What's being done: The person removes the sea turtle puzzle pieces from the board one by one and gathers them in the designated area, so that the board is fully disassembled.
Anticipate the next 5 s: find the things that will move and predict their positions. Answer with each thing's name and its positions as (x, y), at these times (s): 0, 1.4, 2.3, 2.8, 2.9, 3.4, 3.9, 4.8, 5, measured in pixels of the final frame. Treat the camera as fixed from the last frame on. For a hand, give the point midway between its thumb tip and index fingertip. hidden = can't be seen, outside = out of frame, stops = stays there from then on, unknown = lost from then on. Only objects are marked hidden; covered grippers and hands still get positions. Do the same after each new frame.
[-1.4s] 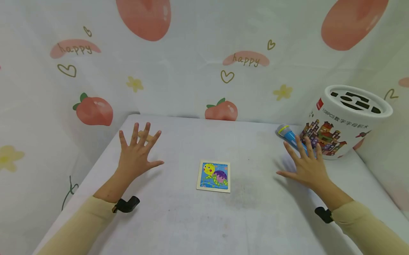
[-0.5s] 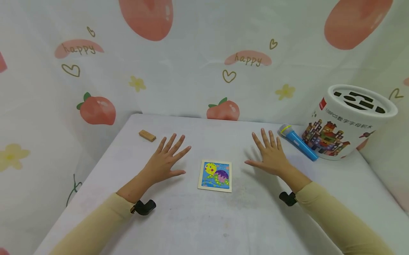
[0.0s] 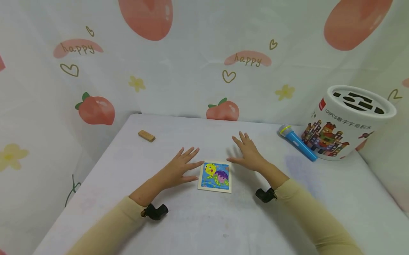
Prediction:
blue and yellow corner puzzle piece: (208, 167) (209, 167) (208, 166) (209, 166) (210, 165) (220, 162) (233, 163) (243, 165) (244, 166)
left hand: (199, 172) (207, 185) stops
right hand: (229, 149) (204, 167) (205, 165) (205, 164) (206, 163) (218, 160) (231, 161) (243, 164) (243, 164)

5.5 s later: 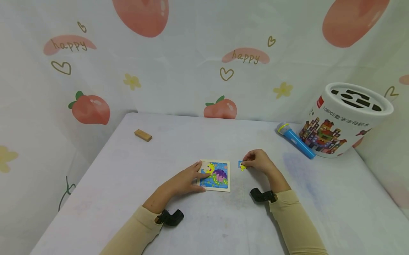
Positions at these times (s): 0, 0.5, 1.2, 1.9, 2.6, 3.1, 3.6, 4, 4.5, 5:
right hand: (242, 163) (240, 163) (236, 160) (214, 164) stops

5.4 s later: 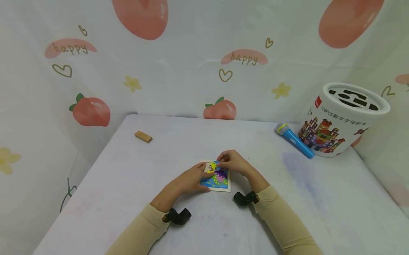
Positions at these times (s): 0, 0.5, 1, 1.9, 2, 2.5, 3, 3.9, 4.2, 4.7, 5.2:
yellow and blue turtle-head edge puzzle piece: (216, 165) (221, 165) (231, 164) (246, 164) (248, 164) (255, 165) stops
right hand: (215, 165) (221, 164) (232, 163) (246, 162) (248, 162) (255, 162) (255, 163) (256, 164) (256, 164) (248, 160) (231, 164)

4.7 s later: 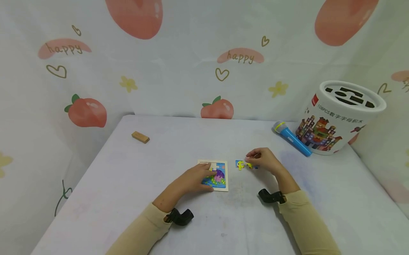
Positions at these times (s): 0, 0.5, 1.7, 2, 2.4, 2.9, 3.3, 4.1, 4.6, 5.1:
blue corner puzzle piece with purple tab: (221, 167) (221, 167) (221, 167) (221, 167) (220, 167) (220, 166) (220, 166) (228, 165) (239, 165) (249, 164)
right hand: (245, 160) (228, 163) (217, 166) (217, 166) (216, 165) (217, 164) (217, 165) (226, 163) (237, 163) (248, 161)

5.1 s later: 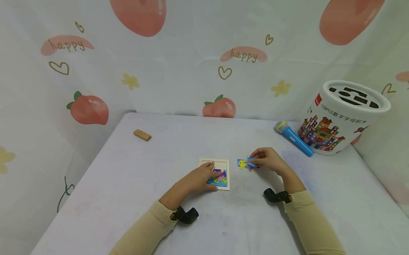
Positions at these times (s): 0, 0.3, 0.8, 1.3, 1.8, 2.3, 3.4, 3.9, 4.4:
blue corner puzzle piece with purple tab: (251, 163) (257, 163) (265, 163) stops
right hand: (249, 161) (256, 161) (265, 160) (268, 162) (268, 162) (268, 163) (269, 163) (269, 163) (267, 159)

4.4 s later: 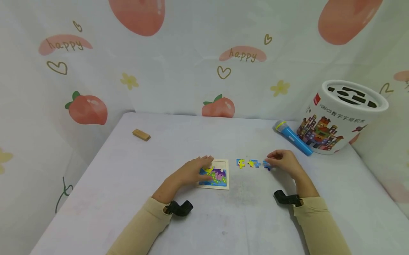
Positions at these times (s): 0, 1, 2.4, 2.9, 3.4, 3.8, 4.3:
left hand: (212, 170) (203, 173) unknown
right hand: (266, 159) (224, 163) (203, 172) (203, 171) (204, 170) (203, 171) (206, 170)

